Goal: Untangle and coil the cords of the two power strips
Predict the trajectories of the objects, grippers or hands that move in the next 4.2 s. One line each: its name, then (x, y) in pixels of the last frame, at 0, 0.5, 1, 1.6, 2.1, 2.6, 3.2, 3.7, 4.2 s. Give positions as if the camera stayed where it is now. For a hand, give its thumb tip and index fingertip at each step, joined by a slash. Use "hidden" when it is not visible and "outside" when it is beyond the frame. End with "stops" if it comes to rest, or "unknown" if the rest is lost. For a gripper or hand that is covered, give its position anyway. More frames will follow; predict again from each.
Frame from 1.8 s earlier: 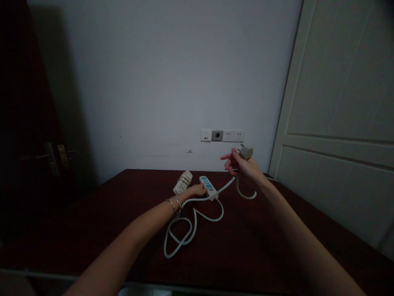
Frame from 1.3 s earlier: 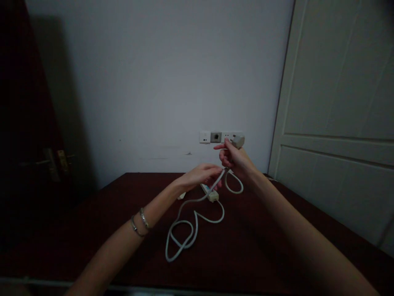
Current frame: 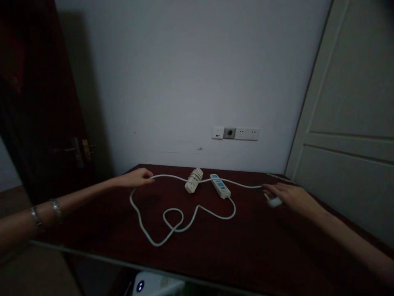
left hand: (156, 183)/(149, 187) (162, 205)/(166, 201) (182, 219)/(177, 226) (136, 177)/(127, 182) (134, 190)/(126, 199) (140, 164)/(138, 166) (129, 173)/(126, 178) (141, 158)/(131, 163) (148, 173)/(142, 176)
right hand: (276, 195)/(263, 189) (202, 225)/(192, 214) (204, 227)/(202, 226) (230, 220)/(221, 215) (231, 210)/(224, 200) (231, 219)/(222, 217) (227, 215)/(219, 210) (247, 175)/(249, 179) (239, 142)/(235, 150)

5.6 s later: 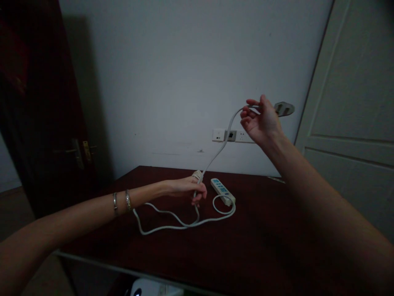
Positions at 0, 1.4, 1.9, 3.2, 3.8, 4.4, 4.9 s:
left hand: (205, 190)/(205, 197) (193, 132)/(195, 138) (173, 132)/(168, 130) (211, 104)/(219, 108) (200, 80)/(202, 82) (152, 73)/(155, 78) (132, 64)/(136, 68)

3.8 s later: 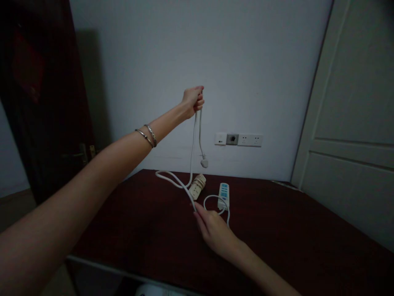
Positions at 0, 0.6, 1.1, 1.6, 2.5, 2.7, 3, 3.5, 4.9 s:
white and blue power strip with cord: (223, 197) (225, 196) (226, 196) (225, 197) (225, 193) (226, 192) (226, 195) (227, 187) (223, 186)
left hand: (202, 87)/(204, 89) (156, 81)/(159, 86) (138, 73)/(141, 77) (177, 61)/(177, 66) (221, 91)/(219, 95) (218, 90)/(220, 98) (212, 108)/(216, 111) (211, 111)/(209, 115) (203, 152)/(205, 149)
right hand: (195, 216)/(190, 206) (241, 257)/(224, 244) (230, 252)/(218, 240) (230, 179)/(226, 167) (235, 139)/(227, 140) (222, 141)/(213, 144) (211, 154)/(208, 155) (220, 153)/(211, 155) (231, 155)/(227, 157)

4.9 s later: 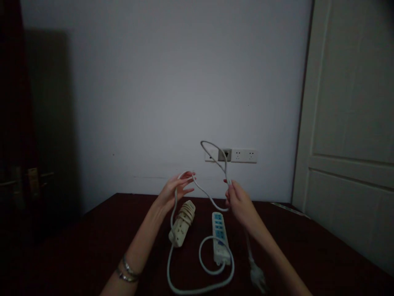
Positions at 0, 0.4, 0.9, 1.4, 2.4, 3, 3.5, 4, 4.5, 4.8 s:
white and blue power strip with cord: (220, 238) (221, 254) (219, 246) (217, 251) (220, 247) (220, 244) (220, 238) stops
left hand: (189, 181)/(192, 175) (198, 182)/(186, 167) (200, 195)/(199, 189) (183, 170)/(184, 174) unknown
right hand: (228, 184)/(223, 185) (202, 206)/(197, 203) (204, 197)/(204, 202) (195, 206)/(194, 214) (203, 205)/(199, 208) (205, 222)/(206, 226) (232, 212)/(231, 216) (232, 223)/(223, 225) (229, 202)/(225, 206) (216, 199)/(216, 201)

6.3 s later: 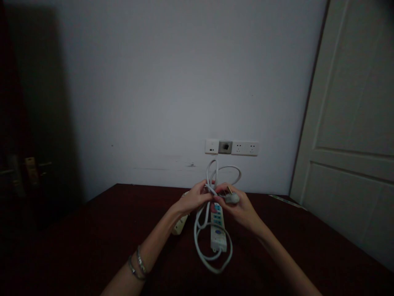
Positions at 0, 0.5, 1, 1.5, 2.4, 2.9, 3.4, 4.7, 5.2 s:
left hand: (219, 196)/(219, 186) (212, 189)/(218, 177) (207, 193)/(220, 185) (205, 194)/(224, 192) (210, 192)/(213, 173) (218, 192)/(215, 172) (219, 193)/(215, 173) (217, 192)/(217, 171) (217, 191)/(222, 178)
right hand: (215, 198)/(216, 196) (217, 198)/(218, 195) (216, 201)/(218, 197) (219, 198)/(222, 196) (225, 192)/(225, 183) (229, 186)/(231, 171) (227, 188)/(220, 174) (223, 198)/(219, 180) (224, 193)/(221, 181)

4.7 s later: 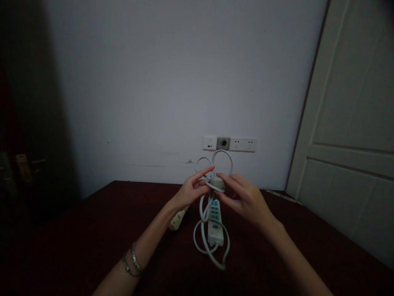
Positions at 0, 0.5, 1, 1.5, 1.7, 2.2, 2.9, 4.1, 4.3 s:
left hand: (213, 188)/(214, 167) (214, 187)/(219, 174) (214, 184)/(218, 179) (211, 183)/(213, 184) (211, 183)/(211, 182) (206, 178)/(206, 176) (207, 184)/(209, 183) (219, 208)/(220, 191) (219, 211)/(219, 192)
right hand: (219, 194)/(216, 176) (221, 189)/(218, 177) (220, 185)/(215, 180) (217, 183)/(214, 185) (217, 184)/(217, 172) (215, 191)/(209, 183) (210, 196)/(208, 185) (213, 191)/(211, 183) (210, 195)/(211, 188)

